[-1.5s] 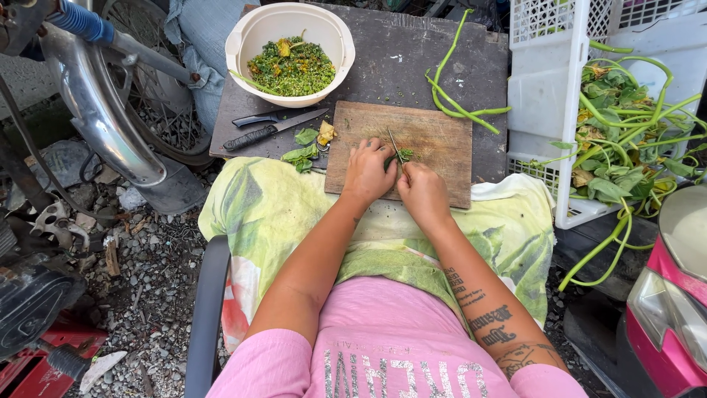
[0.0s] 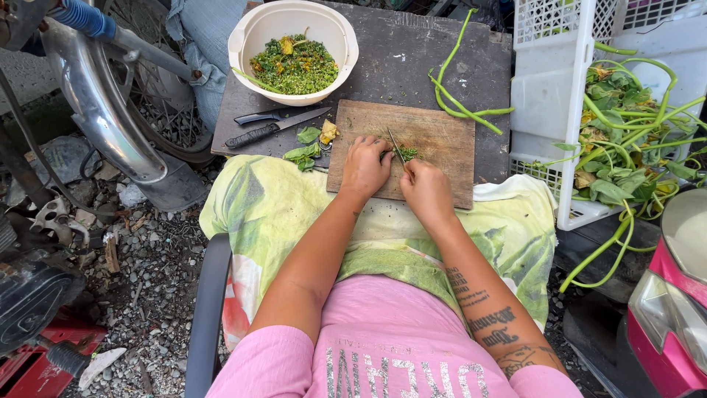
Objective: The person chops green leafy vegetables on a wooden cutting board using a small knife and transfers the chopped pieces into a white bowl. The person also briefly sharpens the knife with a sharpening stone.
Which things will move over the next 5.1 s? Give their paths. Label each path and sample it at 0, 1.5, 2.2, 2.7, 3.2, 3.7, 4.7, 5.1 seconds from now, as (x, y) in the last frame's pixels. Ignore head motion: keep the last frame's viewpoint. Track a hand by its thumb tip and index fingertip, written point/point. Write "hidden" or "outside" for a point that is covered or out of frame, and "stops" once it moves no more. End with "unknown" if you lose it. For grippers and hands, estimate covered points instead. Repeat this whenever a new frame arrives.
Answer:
small orange-handled knife: (399, 154) (392, 158) (391, 157) (400, 158) (400, 154) (413, 157) (403, 155) (400, 149)
left hand: (389, 153)/(388, 150) (383, 154)/(383, 149) (382, 154)/(383, 150) (385, 150)/(386, 147) (382, 153)/(388, 146) (407, 162)/(401, 144) (392, 153)/(392, 150) (390, 150)/(392, 147)
right hand: (405, 175)/(408, 171) (400, 180)/(403, 179) (396, 179)/(400, 179) (409, 181)/(411, 176) (407, 173)/(408, 166) (420, 178)/(421, 175) (410, 175)/(412, 169) (405, 170)/(406, 166)

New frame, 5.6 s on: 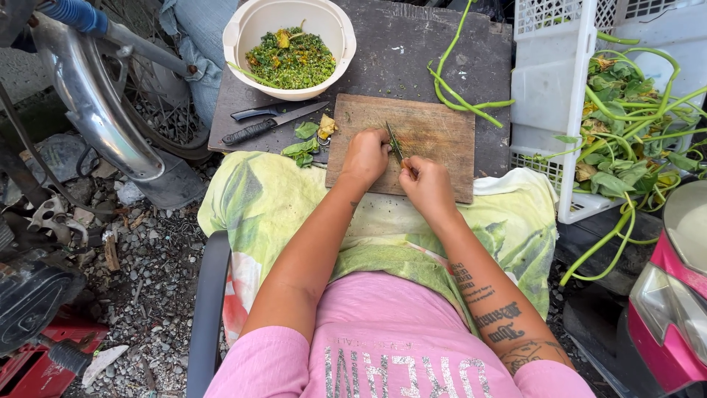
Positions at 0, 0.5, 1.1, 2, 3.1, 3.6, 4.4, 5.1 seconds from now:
left hand: (386, 147)/(387, 142) (386, 145)/(387, 141) (381, 146)/(387, 140) (380, 146)/(384, 142) (389, 148)/(400, 126) (393, 142)/(396, 137) (391, 147)/(393, 142) (383, 151)/(390, 145)

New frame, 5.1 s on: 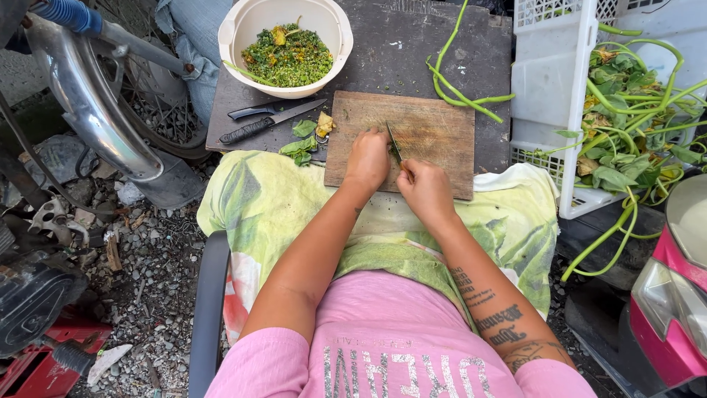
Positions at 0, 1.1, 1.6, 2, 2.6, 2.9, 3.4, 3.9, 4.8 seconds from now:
small orange-handled knife: (395, 149) (407, 150) (411, 152) (403, 152) (388, 148) (388, 148) (389, 151) (394, 154) (396, 152)
left hand: (381, 151)/(387, 144) (378, 140)/(386, 132) (391, 143)/(387, 140) (388, 153)/(385, 132) (376, 145)/(377, 141) (377, 146)/(380, 140) (376, 146)/(379, 142) (375, 148)/(372, 138) (387, 149)/(390, 142)
right hand: (402, 174)/(403, 168) (418, 173)/(417, 164) (421, 174)/(423, 168) (410, 172)/(408, 166) (394, 171)/(396, 167) (394, 171)/(395, 170) (398, 175)/(400, 171) (404, 178)/(405, 172) (399, 173)/(403, 167)

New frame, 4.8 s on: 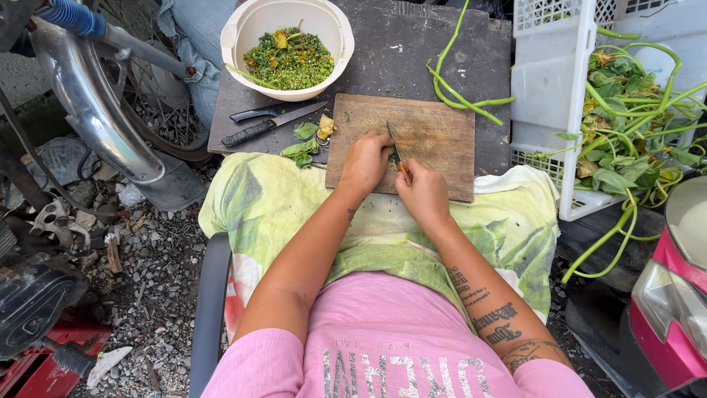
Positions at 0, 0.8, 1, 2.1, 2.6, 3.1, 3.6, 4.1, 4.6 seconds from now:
small orange-handled knife: (397, 153) (394, 148) (395, 150) (391, 153) (430, 149) (408, 150) (443, 154) (382, 163) (369, 140)
bunch of dark leafy greens: (393, 156) (392, 151) (393, 152) (386, 146) (385, 147) (385, 147) (384, 152) (374, 157) (363, 129)
left hand: (387, 150)/(390, 143) (386, 153)/(388, 149) (384, 151)/(386, 149) (375, 152)/(377, 149) (348, 135)/(359, 111) (353, 138)/(366, 119) (384, 173)/(372, 140) (377, 167)/(378, 140) (364, 140)/(367, 125)
right hand: (399, 173)/(403, 168) (399, 171)/(401, 165) (401, 175)/(403, 170) (402, 177)/(405, 174) (438, 171)/(439, 162) (423, 168)/(420, 158) (452, 177)/(454, 167) (391, 184)/(391, 175) (377, 160)/(375, 152)

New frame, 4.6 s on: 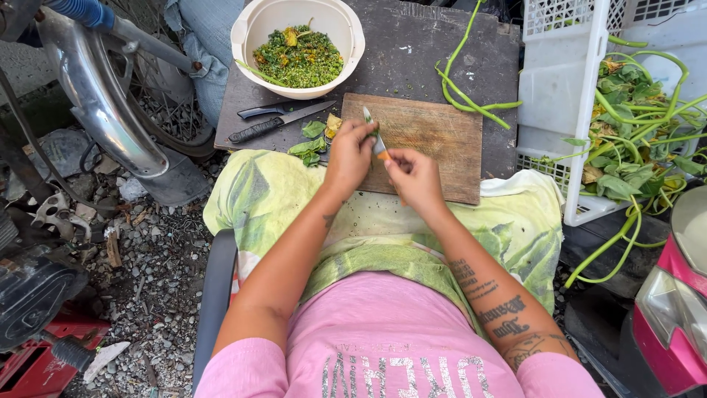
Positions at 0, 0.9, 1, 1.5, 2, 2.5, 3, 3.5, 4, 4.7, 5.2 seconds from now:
small orange-handled knife: (377, 139) (357, 87) (356, 78) (357, 86) (311, 69) (318, 60) (356, 93) (408, 143) (425, 160) (431, 156) (422, 157)
broad green leaf: (313, 129) (313, 129) (313, 129) (313, 129) (313, 129) (313, 129) (313, 129) (313, 129) (311, 130) (409, 139) (407, 141)
left hand: (372, 139)/(376, 124) (291, 73)/(294, 66) (288, 71)/(292, 63) (291, 56)/(291, 44) (290, 54)/(302, 48) (304, 52)/(304, 50) (293, 69)/(288, 69) (306, 115)/(297, 114) (304, 138)/(299, 136) (405, 151)/(405, 142) (398, 141)/(406, 135)
right hand: (384, 159)/(383, 151) (379, 96)/(373, 95) (373, 91)/(371, 89) (371, 96)/(371, 94) (333, 89)/(331, 83) (337, 76)/(338, 76) (371, 99)/(371, 99) (427, 157)/(426, 151) (440, 180)/(439, 174) (443, 177)/(442, 171) (431, 181)/(434, 164)

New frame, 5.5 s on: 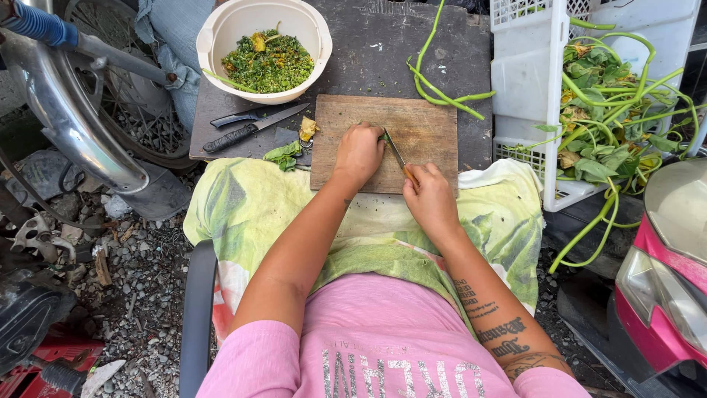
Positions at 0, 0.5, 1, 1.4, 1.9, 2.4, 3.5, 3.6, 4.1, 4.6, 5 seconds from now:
small orange-handled knife: (398, 155) (396, 158) (387, 148) (382, 149) (382, 152) (380, 154) (382, 160) (379, 154) (376, 156) (396, 156) (382, 159)
broad green leaf: (383, 137) (382, 140) (380, 147) (381, 149) (384, 148) (382, 147) (374, 145) stops
left hand: (381, 143)/(382, 135) (380, 146)/(381, 141) (371, 151)/(378, 146) (372, 152)/(375, 147) (371, 156)/(375, 151) (373, 151)/(371, 149) (370, 150)/(371, 148) (370, 149)/(371, 147) (365, 152)/(367, 150) (368, 153)/(366, 146) (369, 150)/(371, 143)
right hand: (408, 181)/(408, 166) (405, 182)/(404, 167) (399, 174)/(396, 162) (392, 173)/(389, 162) (392, 176)/(389, 164) (389, 177)/(387, 165) (392, 182)/(389, 170) (387, 180)/(385, 166) (386, 181)/(384, 169) (407, 181)/(407, 167) (391, 181)/(391, 167)

